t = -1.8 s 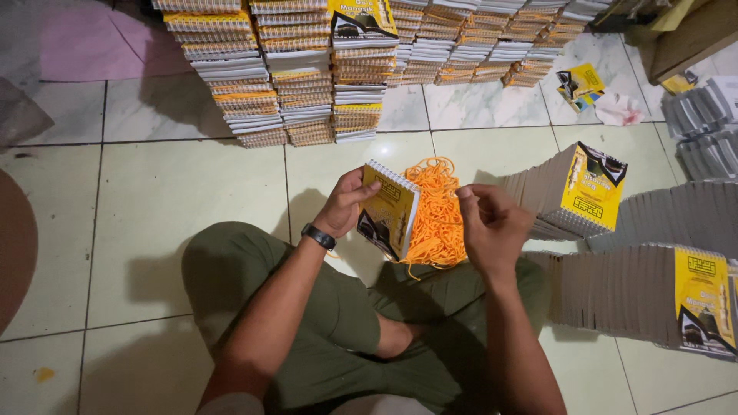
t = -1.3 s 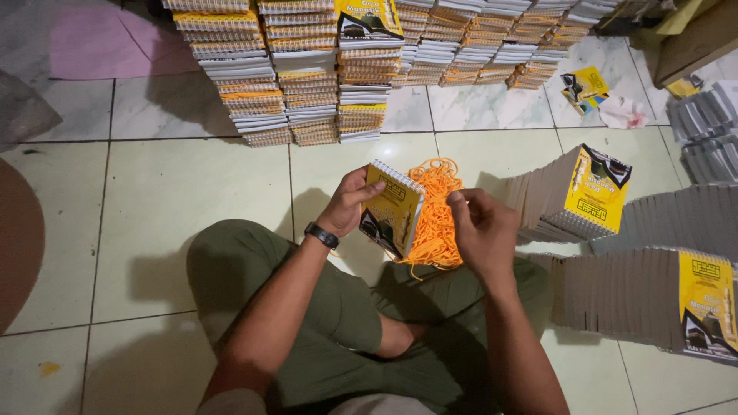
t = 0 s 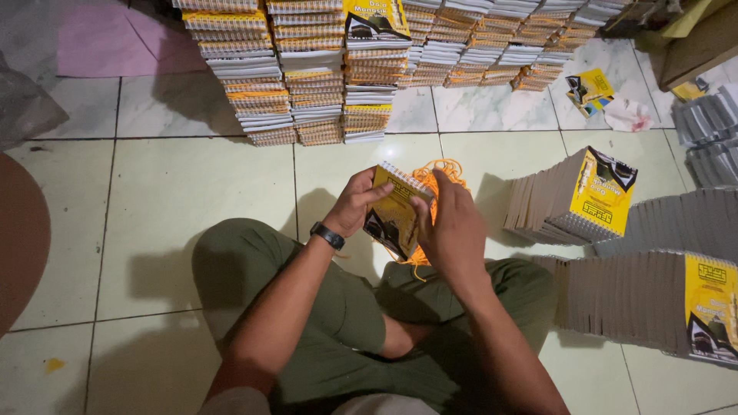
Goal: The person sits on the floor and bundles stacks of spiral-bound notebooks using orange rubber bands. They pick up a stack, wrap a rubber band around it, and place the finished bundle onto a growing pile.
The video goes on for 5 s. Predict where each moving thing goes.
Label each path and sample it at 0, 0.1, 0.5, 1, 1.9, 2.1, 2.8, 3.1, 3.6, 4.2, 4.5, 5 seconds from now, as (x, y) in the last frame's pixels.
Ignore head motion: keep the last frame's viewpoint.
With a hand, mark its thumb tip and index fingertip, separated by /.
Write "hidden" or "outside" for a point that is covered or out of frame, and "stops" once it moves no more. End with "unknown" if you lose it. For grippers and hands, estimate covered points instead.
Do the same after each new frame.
yellow spiral-bound notebook: (397, 212) (396, 212) (398, 213) (400, 211) (397, 214) (395, 215) (387, 239) (379, 236) stops
orange cord: (431, 198) (430, 201) (433, 198) (442, 204) (433, 198) (429, 198) (367, 191) (363, 200) (406, 200) (407, 205) (387, 195) (374, 176)
left hand: (394, 181)/(402, 174) (394, 182)/(404, 174) (396, 183)/(405, 173) (395, 184)/(403, 176) (398, 188)/(406, 177) (401, 196)/(408, 179) (322, 148)/(335, 151) (283, 140)/(301, 140) (343, 155)/(357, 151) (410, 198)/(419, 193) (376, 163)/(385, 159) (350, 148)/(359, 141)
right hand: (415, 196)/(436, 171) (407, 196)/(435, 165) (397, 202)/(444, 162) (447, 206)/(462, 169) (426, 201)/(439, 165) (423, 201)/(436, 165) (406, 224)/(410, 199) (448, 226)/(438, 203) (497, 192)/(506, 175) (416, 205)/(426, 184) (430, 215)/(427, 213) (446, 222)/(448, 224)

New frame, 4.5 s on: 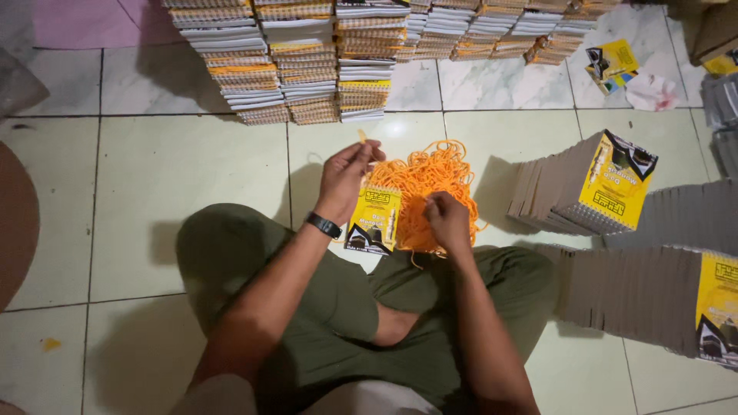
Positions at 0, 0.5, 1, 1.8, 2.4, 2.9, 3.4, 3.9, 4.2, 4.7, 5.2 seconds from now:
orange cord: (383, 180) (370, 159) (367, 160) (363, 163) (400, 194) (396, 224) (416, 207) (401, 204) (400, 202) (413, 204) (408, 203)
left hand: (369, 147)/(379, 142) (340, 131)/(351, 123) (335, 129)/(346, 120) (338, 131)/(350, 125) (390, 179)/(395, 187) (405, 233)/(403, 239) (414, 203)/(416, 214) (400, 215)/(400, 221) (396, 199)/(399, 194) (409, 201)/(415, 197) (406, 198)/(411, 195)
right hand: (429, 201)/(426, 199) (447, 207)/(450, 209) (450, 210)/(452, 213) (457, 209)/(457, 216) (436, 198)/(435, 183) (399, 231)/(399, 220) (420, 200)/(422, 200) (406, 205)/(406, 207) (409, 199)/(407, 200) stops

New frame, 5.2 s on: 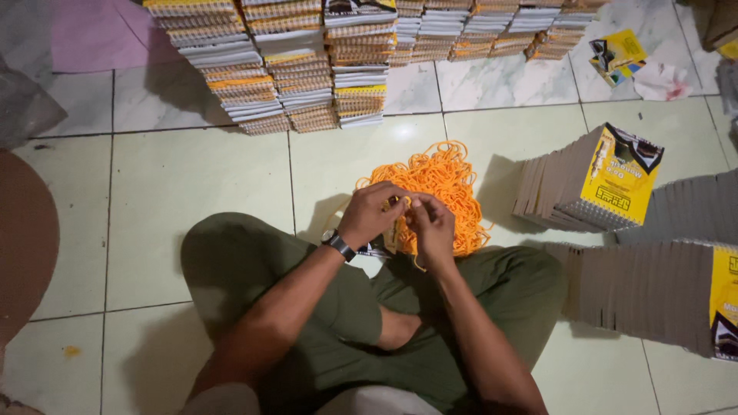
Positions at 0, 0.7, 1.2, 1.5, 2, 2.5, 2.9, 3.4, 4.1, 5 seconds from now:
yellow spiral-bound notebook: (374, 231) (374, 231) (374, 231) (374, 231) (374, 231) (374, 231) (374, 231) (374, 231) (385, 225) (312, 218)
orange cord: (407, 203) (408, 207) (405, 202) (403, 204) (410, 199) (409, 203) (405, 211) (411, 207) (422, 216) (459, 190)
left hand: (405, 197)/(410, 194) (408, 203)/(405, 203) (402, 199)/(396, 200) (399, 199)/(390, 202) (404, 202)/(406, 197) (406, 212)/(396, 212) (404, 216)/(395, 213) (407, 214)/(400, 216) (392, 213)/(370, 196) (296, 189)/(299, 186)
right hand: (413, 198)/(410, 195) (415, 201)/(412, 201) (409, 204)/(409, 202) (403, 204)/(405, 204) (410, 199)/(411, 198) (411, 198)/(411, 203) (410, 201)/(406, 208) (417, 198)/(414, 207) (473, 199)/(457, 198) (637, 216)/(640, 216)

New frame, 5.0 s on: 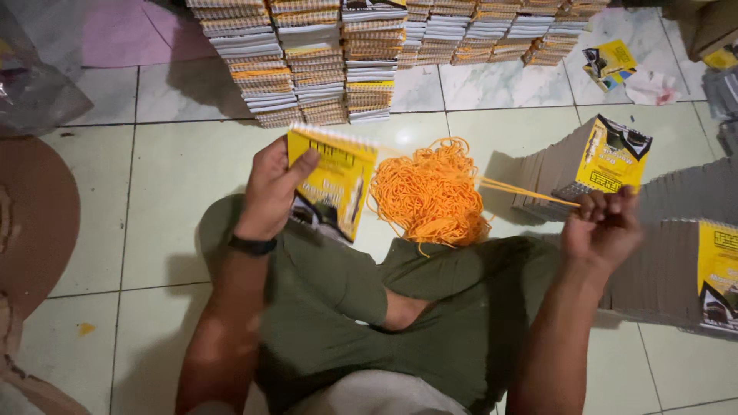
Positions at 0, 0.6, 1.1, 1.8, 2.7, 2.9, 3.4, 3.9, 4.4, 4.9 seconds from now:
yellow spiral-bound notebook: (330, 184) (396, 354) (347, 222) (377, 289) (375, 246) (389, 237) (405, 231) (408, 234) (416, 235) (420, 233)
orange cord: (461, 176) (425, 235) (398, 191) (376, 228) (376, 206) (391, 198) (409, 198) (418, 198) stops
left hand: (317, 155)/(318, 155) (432, 326)/(413, 338) (328, 173)/(341, 185) (379, 242)/(384, 243) (368, 213)/(375, 204) (386, 205)/(395, 190) (401, 201)/(410, 198) (407, 203)/(415, 201) (405, 209)/(419, 202) (408, 201)/(416, 193)
right hand: (627, 194)/(629, 193) (420, 99)/(414, 101) (521, 191)/(517, 192) (377, 234)/(383, 232) (379, 209)/(381, 205) (397, 202)/(401, 200) (417, 203)/(419, 198) (422, 206)/(421, 201) (434, 206)/(425, 204) (422, 208)/(431, 207)

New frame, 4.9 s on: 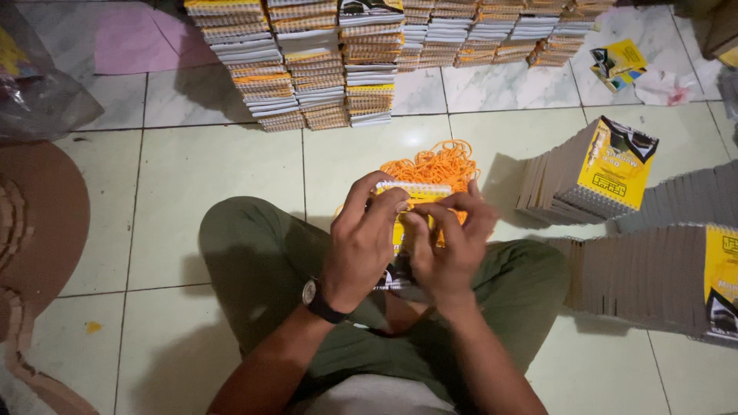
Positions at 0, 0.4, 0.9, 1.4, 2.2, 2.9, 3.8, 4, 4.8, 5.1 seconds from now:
yellow spiral-bound notebook: (408, 235) (404, 234) (403, 232) (409, 235) (401, 252) (401, 246) (392, 229) (385, 205) outside outside
orange cord: (412, 202) (408, 197) (407, 193) (416, 202) (402, 213) (401, 208) (401, 191) (387, 161) outside outside
left hand: (396, 203)/(404, 195) (390, 202)/(401, 193) (393, 200)/(400, 192) (402, 207)/(409, 201) (398, 216)/(405, 213) (396, 207)/(406, 188) (377, 195)/(372, 173) (365, 176)/(353, 158) (335, 111)/(334, 110) (349, 113)/(338, 103)
right hand: (412, 210)/(421, 209) (408, 203)/(410, 204) (410, 206)/(412, 199) (426, 205)/(425, 210) (420, 210)/(417, 208) (400, 227)/(413, 210) (413, 220)/(437, 175) (422, 224)/(426, 194) outside outside

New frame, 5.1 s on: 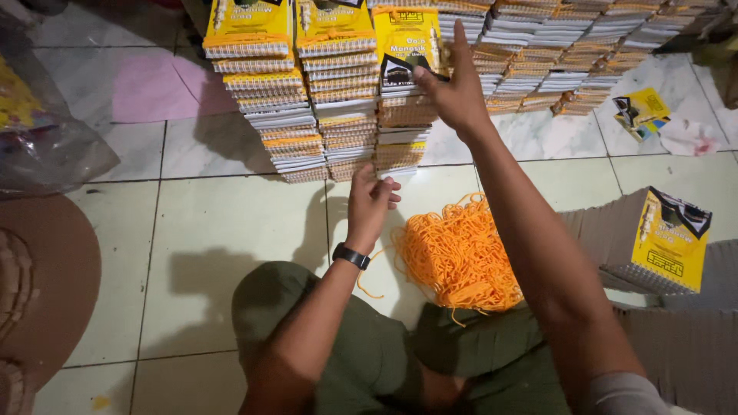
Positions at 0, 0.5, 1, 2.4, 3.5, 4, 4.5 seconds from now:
yellow spiral-bound notebook: (408, 48) (424, 71) (424, 71) (424, 71) hidden hidden hidden
yellow spiral-bound notebook: (672, 239) (672, 239) (683, 241) (432, 239) (437, 262) (426, 264) (445, 269)
orange cord: hidden hidden hidden hidden (501, 246) (536, 249) (495, 260)
left hand: (389, 180)/(375, 167) (397, 199)/(399, 192) (421, 239)/(423, 237) (418, 223)/(422, 213) (421, 237)/(430, 238) (421, 242)/(423, 238) (437, 251)/(441, 239)
right hand: (414, 71)/(453, 22) (431, 104)/(454, 58) (599, 268)/(649, 239) (485, 255)/(489, 253) (511, 246)/(506, 242) (554, 244)/(555, 228) (496, 254)/(497, 252)

